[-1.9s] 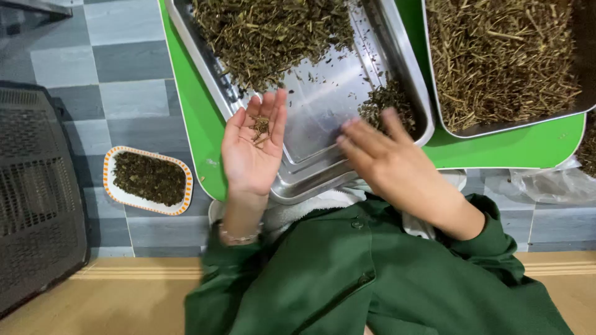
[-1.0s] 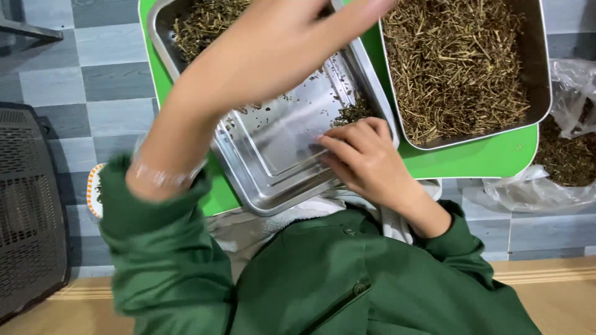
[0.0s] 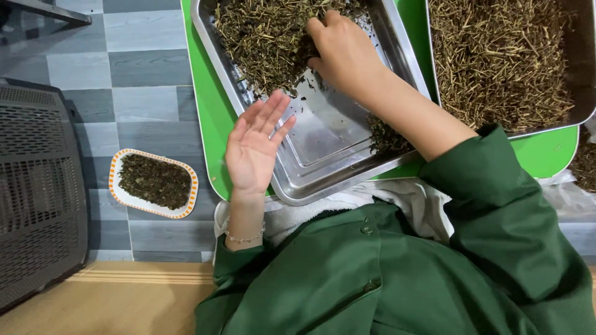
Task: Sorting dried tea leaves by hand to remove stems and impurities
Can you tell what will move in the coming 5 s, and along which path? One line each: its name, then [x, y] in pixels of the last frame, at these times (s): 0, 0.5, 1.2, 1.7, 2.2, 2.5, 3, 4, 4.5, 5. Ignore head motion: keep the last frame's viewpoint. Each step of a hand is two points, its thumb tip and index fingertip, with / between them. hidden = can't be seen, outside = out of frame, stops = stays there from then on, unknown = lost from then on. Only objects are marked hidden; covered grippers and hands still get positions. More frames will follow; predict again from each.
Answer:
small clump of dried tea leaves: hidden [306, 47] [317, 60] [316, 75] [306, 101] [318, 110] [312, 112] [314, 127] stops
left hand: [243, 121]/[262, 104] [247, 117]/[267, 107] [247, 116]/[267, 108] [248, 116]/[266, 107] [267, 111]/[275, 96] [295, 121]/[298, 93] [299, 86]/[298, 77] [292, 120]/[304, 103] [303, 118]/[311, 98] [297, 115]/[307, 100]
right hand: [314, 64]/[322, 39] [320, 54]/[306, 36] [317, 57]/[312, 40] [315, 69]/[314, 55] [318, 104]/[311, 95] [351, 90]/[341, 84] [325, 112]/[319, 106] [339, 124]/[330, 105] [345, 100]/[337, 91] [336, 98]/[338, 91]

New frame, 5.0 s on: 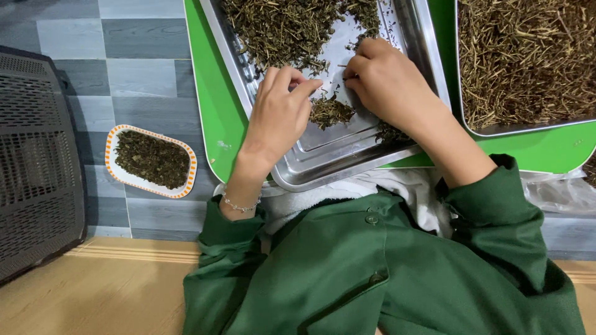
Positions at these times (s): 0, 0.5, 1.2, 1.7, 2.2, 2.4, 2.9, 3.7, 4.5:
left hand: [307, 98]/[318, 83] [302, 97]/[316, 87] [299, 95]/[311, 86] [315, 82]/[320, 49] [287, 92]/[320, 54] [284, 89]/[307, 59] [248, 94]/[273, 67] [265, 105]/[296, 82] [261, 103]/[288, 81]
right hand: [350, 81]/[352, 74] [359, 81]/[352, 79] [353, 66]/[350, 61] [359, 57]/[356, 54] [374, 66]/[370, 61] [344, 110]/[335, 103] [349, 107]/[349, 100] [347, 113]/[340, 102] [338, 102]/[337, 97]

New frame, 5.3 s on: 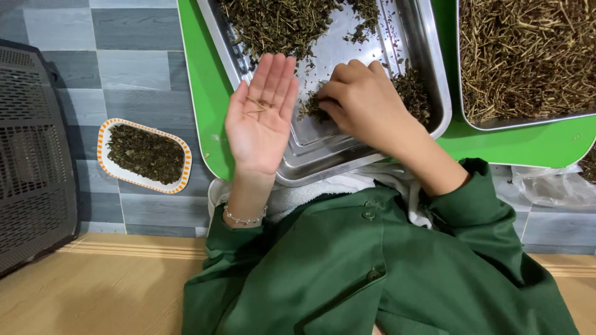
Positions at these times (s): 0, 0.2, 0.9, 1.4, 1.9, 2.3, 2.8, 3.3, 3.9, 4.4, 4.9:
small bunch of tea stems: [257, 109] [264, 109] [279, 113] [295, 118] [302, 124] hidden hidden hidden [266, 112] [296, 122] [260, 122]
left hand: [245, 82]/[272, 58] [253, 83]/[278, 61] [268, 86]/[296, 67] [289, 93]/[318, 79] [314, 105]/[327, 83] [328, 115]/[329, 102] [309, 107]/[313, 79] [285, 108]/[295, 98] [259, 91]/[277, 93] [286, 95]/[315, 80] [235, 97]/[261, 79]
right hand: [322, 103]/[323, 95] [324, 105]/[326, 99] [342, 98]/[340, 99] [340, 93]/[329, 84] [351, 87]/[332, 91] [341, 98]/[337, 93] [355, 97]/[355, 93] [339, 88]/[330, 84] [330, 84]/[332, 80] [317, 109]/[306, 106] [313, 110]/[309, 106]

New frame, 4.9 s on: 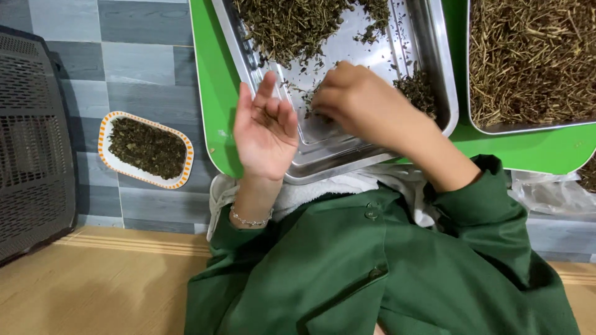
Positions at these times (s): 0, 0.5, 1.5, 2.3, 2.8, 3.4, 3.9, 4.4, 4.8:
small bunch of tea stems: [267, 118] [263, 115] [283, 117] [275, 116] [293, 116] [280, 117] [280, 117] [298, 120] [284, 118]
left hand: [243, 92]/[270, 75] [251, 92]/[269, 68] [273, 84]/[300, 67] [264, 86]/[288, 69] [284, 89]/[308, 72] [264, 89]/[292, 67] [264, 88]/[295, 69] [289, 91]/[317, 79] [270, 92]/[298, 74]
right hand: [320, 108]/[317, 104] [313, 112]/[317, 102] [320, 102]/[316, 92] [333, 107]/[332, 102] [303, 112]/[305, 104] [333, 110]/[339, 113] [340, 97]/[342, 92] [324, 95]/[315, 85] [326, 103]/[336, 103]

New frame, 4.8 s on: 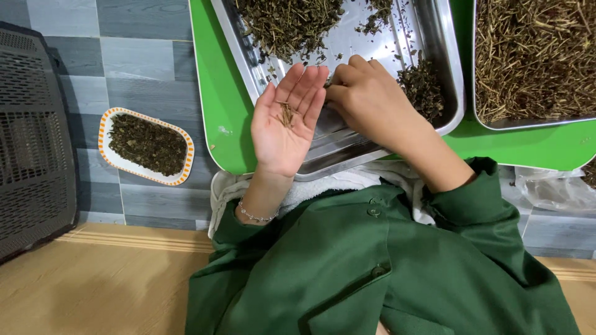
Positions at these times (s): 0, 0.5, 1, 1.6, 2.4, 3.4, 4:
small bunch of tea stems: [286, 114] [282, 114] [281, 114] [293, 115] [289, 114] [302, 117] [297, 117]
left hand: [271, 87]/[300, 69] [267, 87]/[295, 70] [267, 86]/[295, 71] [283, 85]/[314, 71] [279, 83]/[310, 69] [298, 90]/[319, 86] [292, 87]/[322, 75]
right hand: [328, 99]/[339, 99] [332, 100]/[336, 90] [337, 96]/[340, 89] [334, 82]/[334, 78] [350, 92]/[348, 90] [326, 95]/[312, 87] [366, 97]/[364, 90]

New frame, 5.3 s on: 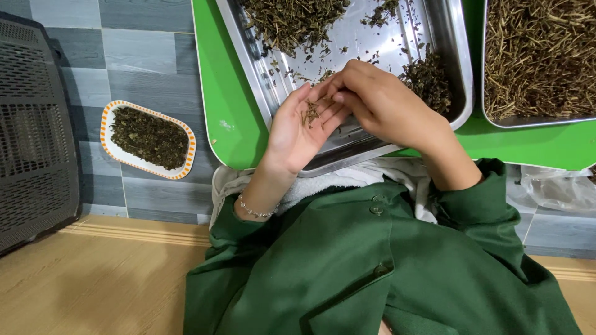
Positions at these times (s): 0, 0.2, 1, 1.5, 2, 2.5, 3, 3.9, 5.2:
small bunch of tea stems: [310, 114] [310, 113] [310, 115] [312, 115] [301, 113] [298, 118] [304, 113] [305, 111] hidden
left hand: [308, 86]/[333, 80] [308, 85]/[333, 76] [309, 87]/[339, 78] [310, 86]/[336, 79] [288, 80]/[300, 101] [290, 80]/[290, 109] [296, 80]/[323, 82] [299, 78]/[334, 72] [298, 85]/[295, 111]
right hand: [341, 93]/[332, 96] [339, 94]/[327, 93] [333, 99]/[330, 95] [331, 105]/[342, 100] [393, 77]/[397, 67] [369, 99]/[365, 95] [386, 79]/[386, 76] [379, 90]/[363, 87] [382, 101]/[374, 91]

